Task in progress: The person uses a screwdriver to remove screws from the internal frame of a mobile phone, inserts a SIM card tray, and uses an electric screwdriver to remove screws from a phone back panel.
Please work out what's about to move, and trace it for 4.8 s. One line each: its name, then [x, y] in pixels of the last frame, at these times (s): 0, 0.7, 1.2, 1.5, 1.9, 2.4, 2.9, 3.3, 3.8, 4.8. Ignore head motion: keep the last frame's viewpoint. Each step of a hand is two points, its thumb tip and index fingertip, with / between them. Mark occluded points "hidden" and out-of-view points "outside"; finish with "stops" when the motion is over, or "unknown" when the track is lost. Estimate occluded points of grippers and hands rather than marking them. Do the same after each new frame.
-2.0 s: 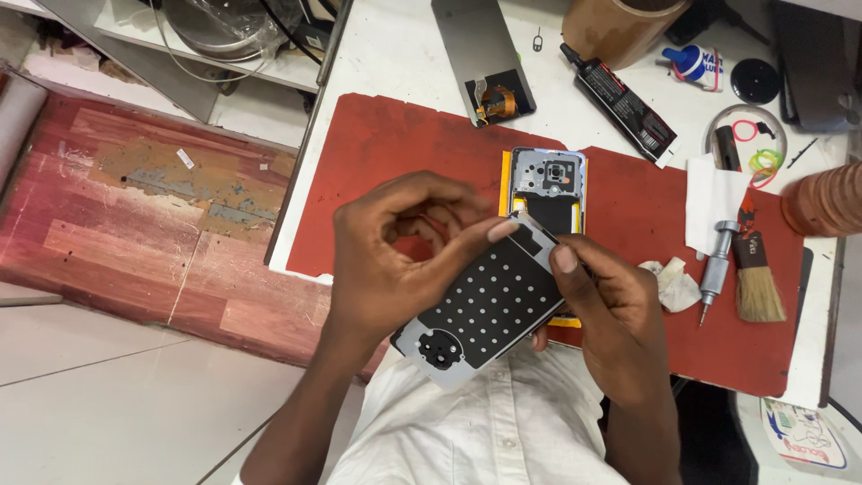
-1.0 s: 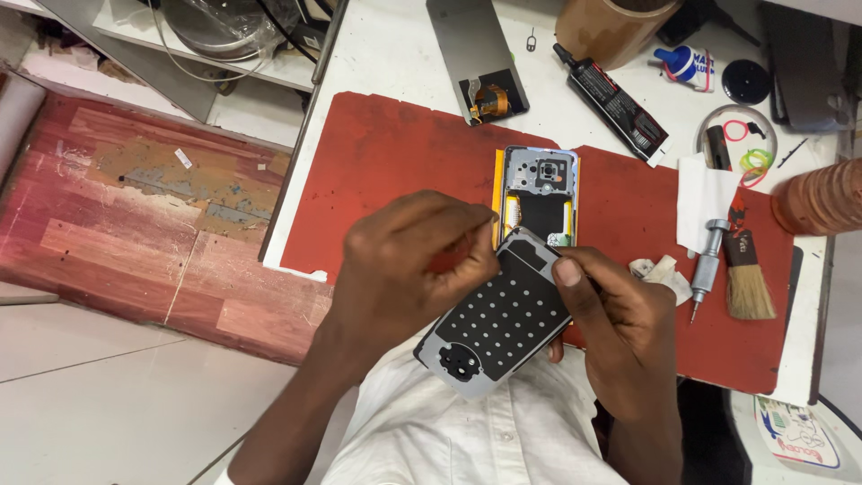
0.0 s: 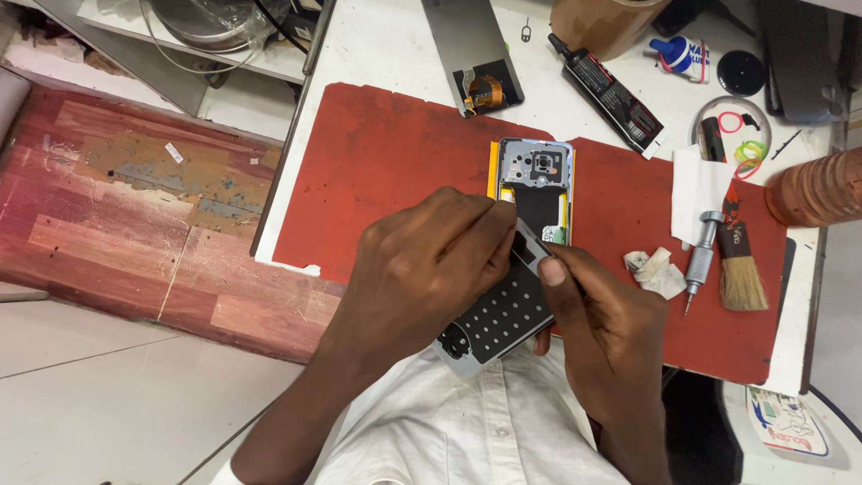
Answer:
grey phone back panel with black dotted pad: [501, 304] [502, 305] [558, 236] [509, 193] [432, 212] [423, 220] [440, 223] [440, 219] [430, 208] [510, 231]
blue electric screwdriver: hidden hidden hidden hidden hidden outside outside outside [785, 181] [586, 319]
left hand: [507, 240]/[500, 216] [477, 202]/[478, 184] [442, 239]/[460, 165] [507, 223]/[500, 177] [453, 200]/[501, 209] [412, 178]/[481, 194] [439, 179]/[484, 182] [441, 172]/[486, 173] [373, 149]/[487, 173] [486, 201]/[465, 120]
right hand: [548, 267]/[524, 253] [586, 258]/[549, 256] [670, 254]/[641, 226] [578, 277]/[543, 254] [640, 275]/[618, 277] [793, 224]/[821, 205] [859, 68]/outside outside [764, 169]/[735, 166] [524, 307]/[559, 281]

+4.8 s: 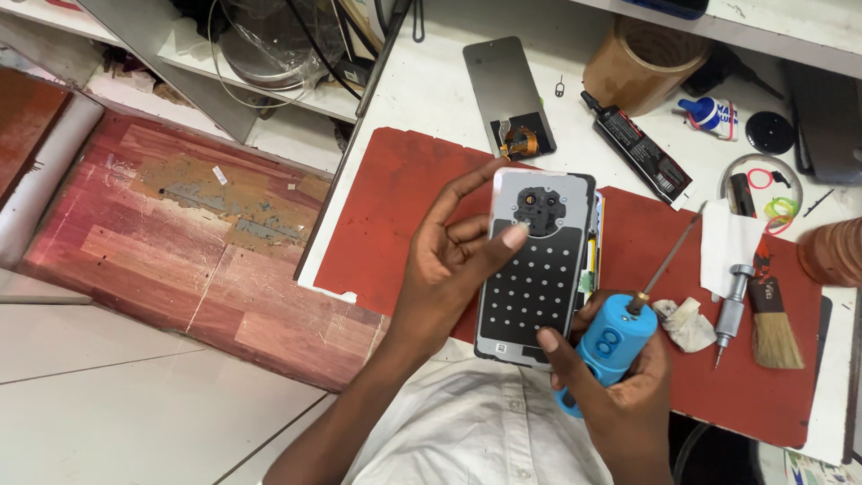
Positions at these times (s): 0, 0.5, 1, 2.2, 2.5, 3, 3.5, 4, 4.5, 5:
grey phone back panel with black dotted pad: [535, 267] [532, 277] [539, 285] [543, 281] [549, 283] [564, 278] [577, 274] [575, 274] [568, 275] [548, 282]
blue electric screwdriver: [609, 348] [604, 352] [617, 363] [617, 363] [622, 364] [635, 362] [656, 359] [659, 360] [658, 358] [634, 359]
left hand: [515, 237]/[497, 165] [530, 250]/[517, 178] [479, 202]/[474, 160] [534, 254]/[514, 190] [467, 206]/[457, 163] [492, 230]/[488, 223] [508, 243]/[491, 234] [503, 227]/[503, 229] [509, 220]/[524, 215] [542, 269]/[539, 217]
right hand: [545, 341]/[581, 318] [541, 344]/[574, 325] [553, 353]/[587, 339] [553, 351]/[585, 337] [557, 352]/[590, 337] [576, 350]/[613, 329] [592, 349]/[632, 325] [591, 346]/[629, 324] [584, 346]/[621, 323] [559, 351]/[589, 330]

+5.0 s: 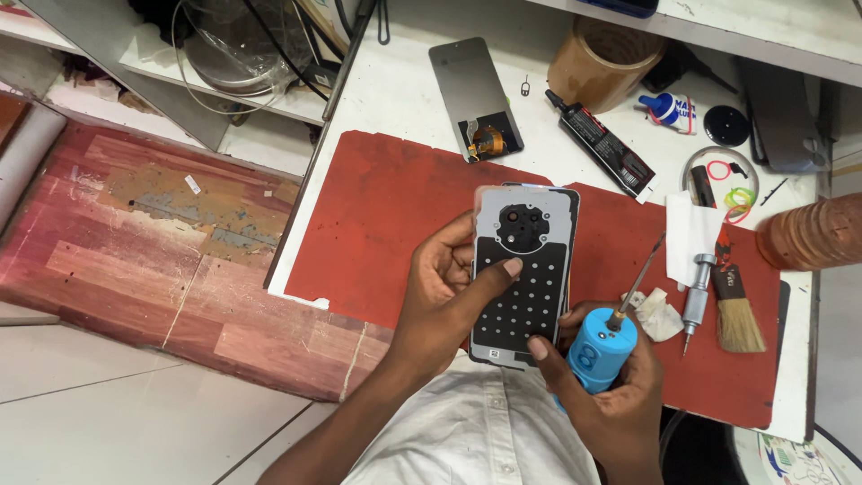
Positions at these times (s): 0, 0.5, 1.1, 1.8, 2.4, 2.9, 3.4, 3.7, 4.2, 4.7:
grey phone back panel with black dotted pad: [523, 278] [524, 277] [521, 274] [550, 320] [478, 240] [487, 247] [487, 251] stops
blue electric screwdriver: [599, 350] [598, 351] [619, 344] [698, 271] [545, 407] [549, 407] [555, 406] stops
left hand: [515, 266]/[512, 214] [516, 262]/[517, 219] [511, 250]/[509, 211] [525, 301]/[592, 322] [499, 235]/[521, 186] [540, 291]/[542, 208] [539, 293]/[542, 218] stops
right hand: [537, 346]/[565, 324] [537, 345]/[565, 325] [561, 335]/[592, 312] [626, 265]/[668, 230] [523, 399]/[515, 355] [531, 392]/[522, 350] [534, 395]/[526, 357] [531, 392]/[521, 358] [532, 390]/[525, 354] [534, 387]/[533, 351]

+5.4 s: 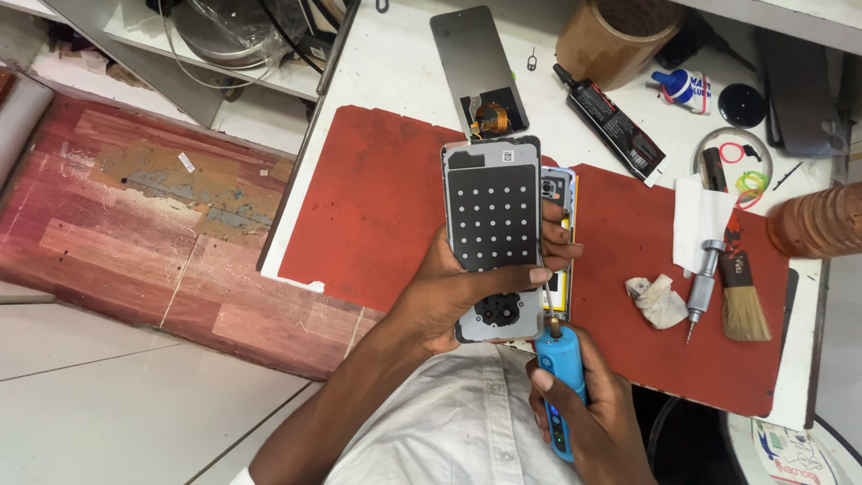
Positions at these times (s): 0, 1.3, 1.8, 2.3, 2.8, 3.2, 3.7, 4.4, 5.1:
grey phone back panel with black dotted pad: [494, 238] [495, 243] [496, 245] [498, 250] [500, 252] [502, 255] [501, 257] stops
left hand: [543, 278]/[551, 214] [540, 279]/[549, 224] [537, 277]/[552, 227] [535, 278]/[558, 230] [545, 281]/[557, 236] [541, 281]/[554, 238] [541, 282]/[557, 239] [544, 283]/[562, 237] [539, 285]/[563, 234]
right hand: [536, 368]/[535, 332] [545, 375]/[545, 337] [544, 369]/[545, 337] [549, 366]/[549, 332] [545, 373]/[545, 336] [546, 367]/[545, 331] [544, 364]/[545, 331] [547, 364]/[548, 331] [549, 362]/[553, 326]

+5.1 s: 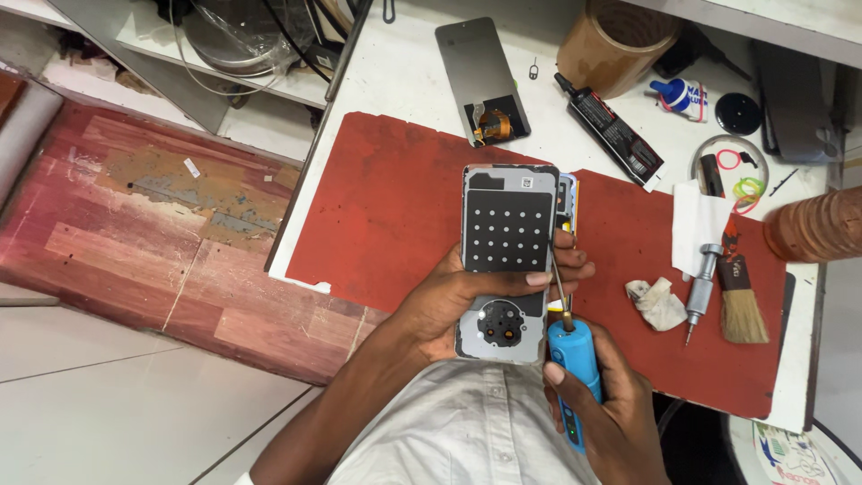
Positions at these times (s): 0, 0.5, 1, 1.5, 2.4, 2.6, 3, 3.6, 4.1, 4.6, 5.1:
grey phone back panel with black dotted pad: [506, 263] [511, 264] [515, 271] [519, 274] [522, 281] [525, 283] [522, 274] [501, 278] [511, 285] [511, 289] [517, 295]
blue electric screwdriver: [574, 373] [575, 370] [579, 370] [580, 374] [586, 370] [587, 368] [610, 369] [589, 377] [574, 379] [576, 377] [580, 372]
left hand: [539, 285]/[563, 236] [540, 285]/[571, 237] [545, 290]/[577, 238] [547, 294]/[580, 238] [551, 300]/[586, 239] [555, 303]/[588, 239] [546, 289]/[574, 231] [521, 258]/[564, 212] [534, 264]/[571, 233] [535, 266]/[571, 240] [541, 274]/[576, 241]
right hand: [549, 364]/[553, 329] [554, 362]/[555, 326] [555, 358]/[557, 325] [554, 363]/[559, 324] [560, 357]/[568, 320] [562, 356]/[568, 320] [587, 354]/[592, 317] [558, 367]/[563, 319] [552, 368]/[551, 327] [553, 364]/[554, 325] [555, 359]/[560, 323]

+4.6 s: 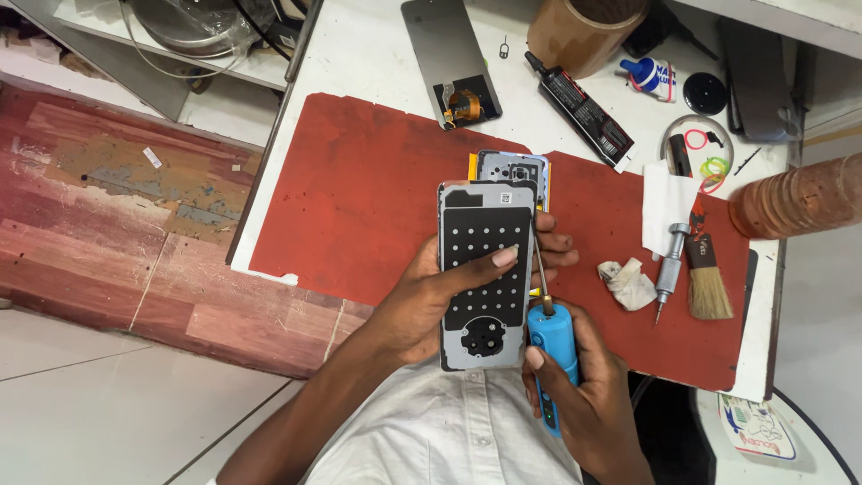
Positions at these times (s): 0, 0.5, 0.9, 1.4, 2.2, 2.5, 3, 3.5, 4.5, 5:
grey phone back panel with black dotted pad: [486, 275] [492, 280] [499, 285] [501, 291] [465, 284] [474, 290] [477, 292] [480, 293] [483, 303] [483, 305]
blue electric screwdriver: [554, 358] [557, 354] [564, 353] [568, 350] [670, 336] [615, 345] [591, 333] [581, 333] [584, 325] [591, 321]
left hand: [509, 251]/[546, 222] [515, 258]/[551, 223] [523, 265]/[558, 229] [525, 273]/[562, 227] [493, 276]/[530, 213] [499, 273]/[534, 199] [503, 274]/[537, 211] [508, 274]/[544, 216] [510, 282]/[545, 226] [509, 287]/[545, 226]
right hand: [531, 347]/[532, 308] [533, 342]/[538, 306] [539, 340]/[542, 304] [543, 339]/[548, 306] [644, 305]/[652, 274] [585, 343]/[599, 281] [559, 342]/[570, 283] [550, 340]/[562, 293] [554, 334]/[567, 283] [558, 331]/[574, 278]

